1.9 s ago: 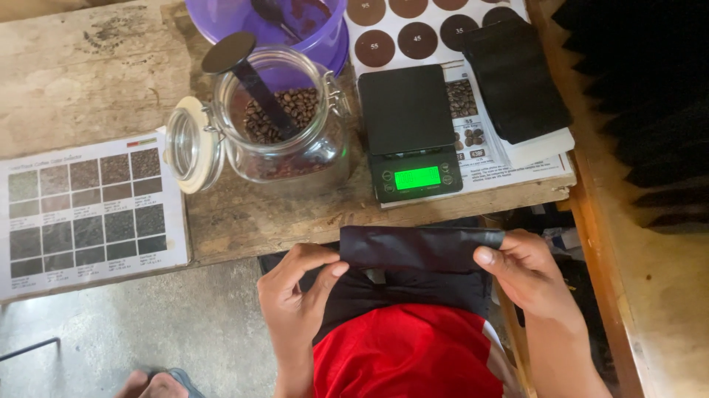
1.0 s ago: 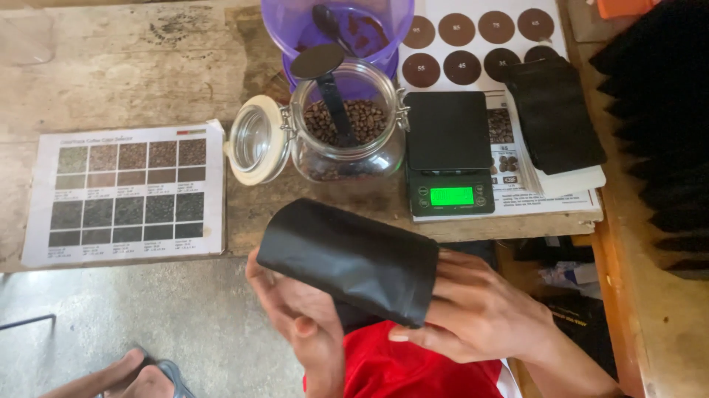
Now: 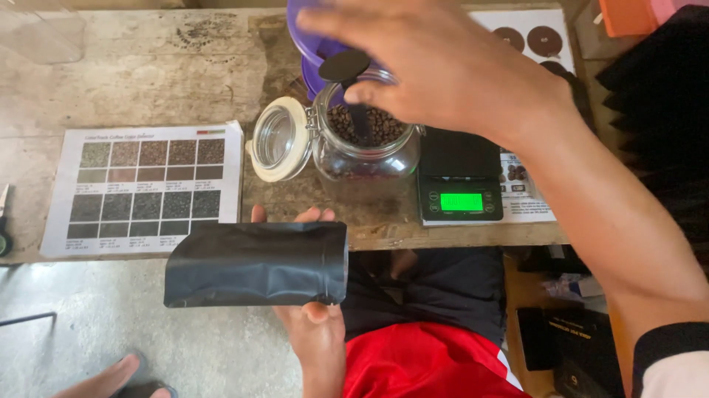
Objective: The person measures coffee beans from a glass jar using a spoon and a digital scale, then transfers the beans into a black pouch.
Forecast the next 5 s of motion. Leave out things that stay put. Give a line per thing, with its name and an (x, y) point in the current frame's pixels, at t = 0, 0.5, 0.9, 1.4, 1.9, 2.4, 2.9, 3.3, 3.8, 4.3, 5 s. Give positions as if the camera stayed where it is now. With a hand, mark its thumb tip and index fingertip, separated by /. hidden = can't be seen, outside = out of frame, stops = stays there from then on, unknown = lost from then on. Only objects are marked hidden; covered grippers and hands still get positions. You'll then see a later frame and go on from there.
black stand-up pouch: (257, 264) (254, 251) (250, 253) (231, 241) (226, 193) (234, 172) (258, 171) (269, 180) (267, 177) (242, 187) (254, 178)
black long-handled coffee scoop: (356, 108) (364, 101) (370, 116) (385, 96) (398, 76) (415, 57) (409, 62) (387, 81) (350, 124) (362, 117) (397, 79)
left hand: (312, 316)/(256, 214) (304, 301)/(254, 207) (302, 300)/(250, 208) (280, 289)/(231, 194) (304, 199)/(213, 144) (309, 173)/(227, 124) (345, 171)/(233, 124) (369, 165)/(238, 129) (287, 188)/(263, 138) (248, 208)/(246, 145) (263, 200)/(253, 141)
right hand: (355, 97)/(308, 19) (387, 76)/(335, 57) (358, 129)/(337, 104) (385, 66)/(381, 30) (421, 30)/(417, 3) (451, 5)/outside (439, 8)/outside (424, 26)/(420, 9) (372, 111)/(390, 60) (413, 94)/(463, 35) (420, 74)/(398, 12)

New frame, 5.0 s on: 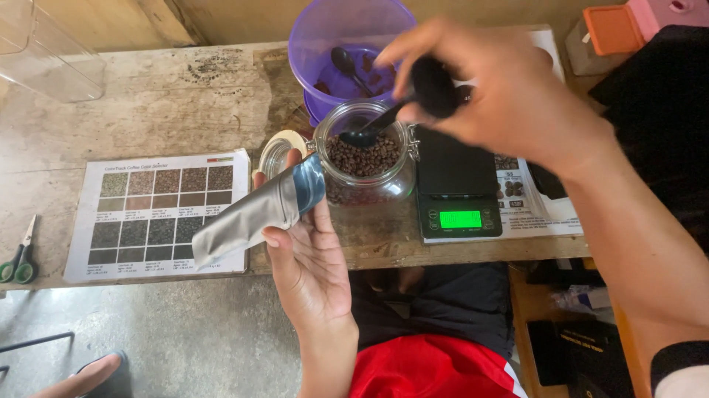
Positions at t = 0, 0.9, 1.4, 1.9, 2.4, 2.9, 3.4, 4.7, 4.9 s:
black long-handled coffee scoop: (391, 113) (390, 126) (399, 107) (410, 92) (395, 108) (357, 193) (376, 145) (379, 139) (388, 126)
left hand: (268, 234)/(259, 176) (280, 229)/(255, 175) (279, 226)/(264, 168) (320, 209)/(252, 170) (355, 208)/(244, 178) (277, 228)/(282, 180) (263, 245)/(272, 175) (265, 233)/(262, 176) (274, 231)/(259, 174)
right hand: (408, 114)/(385, 64) (389, 115)/(371, 68) (415, 82)/(415, 47) (433, 58)/(436, 36) (415, 76)/(416, 41) (365, 233)/(355, 210) (401, 124)/(422, 16) (372, 135)/(342, 70) (391, 101)/(374, 50)

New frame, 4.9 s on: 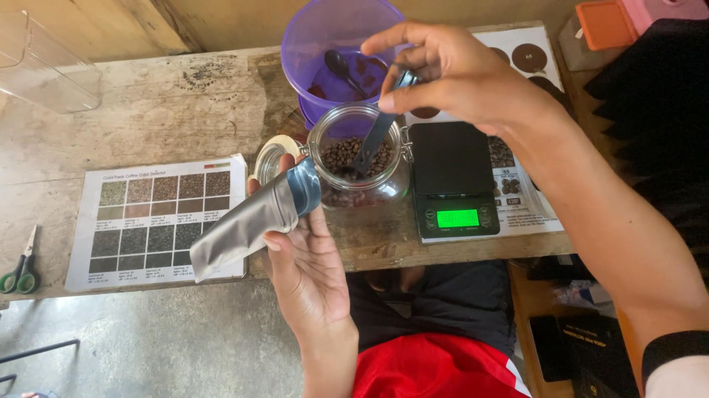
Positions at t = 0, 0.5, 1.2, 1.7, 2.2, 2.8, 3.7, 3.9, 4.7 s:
black stand-up pouch: (256, 218) (261, 220) (276, 224) (251, 209) (250, 224) (255, 221) (268, 225) (270, 229) (276, 226)
black long-handled coffee scoop: (379, 129) (396, 98) (366, 127) (322, 229) (362, 136) (365, 144) (395, 99) (399, 88) (352, 208)
left hand: (267, 238)/(252, 181) (302, 227)/(252, 183) (337, 221)/(256, 183) (243, 232)/(282, 173) (234, 245)/(257, 177) (242, 242)/(270, 181) (284, 240)/(266, 195) (304, 236)/(262, 193) (279, 250)/(274, 198)
right hand: (381, 104)/(363, 54) (412, 67)/(405, 40) (386, 94)/(378, 45) (335, 274)/(325, 287) (400, 110)/(411, 33) (386, 142)/(317, 110) (415, 74)/(400, 20) (422, 58)/(420, 8) (387, 228)/(346, 162)

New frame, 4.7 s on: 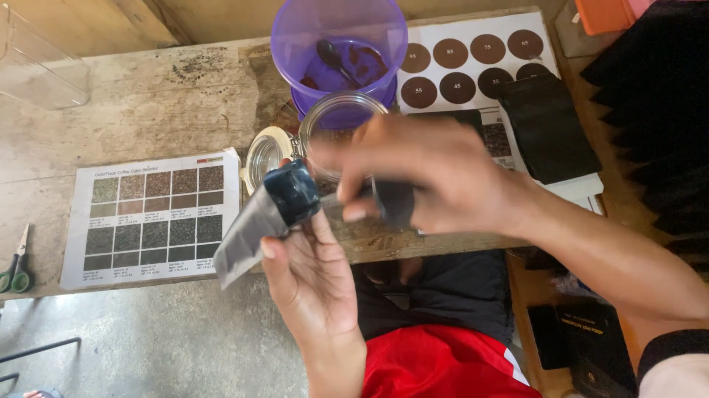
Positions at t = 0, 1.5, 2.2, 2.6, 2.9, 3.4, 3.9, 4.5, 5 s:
black stand-up pouch: (266, 219) (357, 273) (420, 256) (473, 199) (502, 140) (512, 129) (502, 136) (508, 130) (508, 130)
black long-handled coffee scoop: (343, 199) (367, 127) (345, 125) stops
left hand: (268, 243)/(265, 191) (313, 317)/(375, 227) (381, 262)/(441, 233) (474, 268)/(487, 242) (464, 187)/(452, 147) (476, 123)/(480, 100) (470, 126)/(477, 103) (467, 131)/(465, 85) (466, 132)/(465, 85)
right hand: (374, 218)/(330, 149) (362, 126)/(369, 34) (459, 285)/(450, 259) (514, 198)/(517, 185) (536, 125)/(543, 116) (532, 103)/(535, 95) (521, 118)/(524, 109) (518, 132)/(546, 63) (521, 131)/(547, 65)

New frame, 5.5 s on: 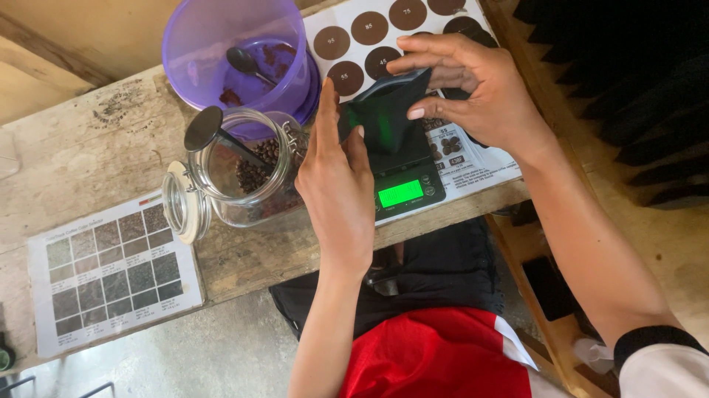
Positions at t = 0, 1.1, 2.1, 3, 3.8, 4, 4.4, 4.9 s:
black stand-up pouch: (388, 118) (391, 122) (438, 180) (497, 197) (673, 250) (707, 266) outside outside
left hand: (354, 129)/(324, 82) (355, 125)/(355, 111) (422, 181)/(417, 186) (490, 195)/(481, 197) outside outside (696, 255)/(694, 243) (620, 222)/(615, 217)
right hand: (404, 118)/(403, 42) (401, 106)/(401, 50) (445, 172)/(468, 83) (548, 206)/(595, 109) (635, 266)/outside (673, 273)/outside outside outside

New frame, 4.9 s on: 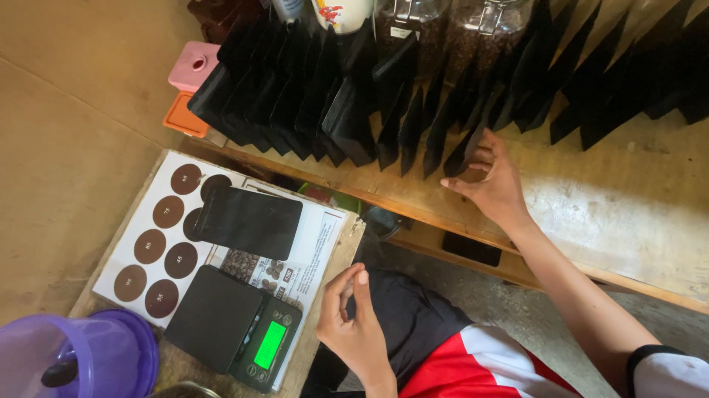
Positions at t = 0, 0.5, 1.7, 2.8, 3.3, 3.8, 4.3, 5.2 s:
black stand-up pouch: (250, 222) (250, 222) (250, 222) (299, 301) (299, 344) outside outside outside
left hand: (361, 273)/(360, 268) (361, 273)/(360, 267) (292, 250)/(276, 235) outside/(278, 396) outside outside outside outside
right hand: (442, 181)/(483, 129) (443, 184)/(484, 133) (432, 225)/(450, 188) (324, 251)/(298, 251) (273, 348)/(267, 338) outside outside outside

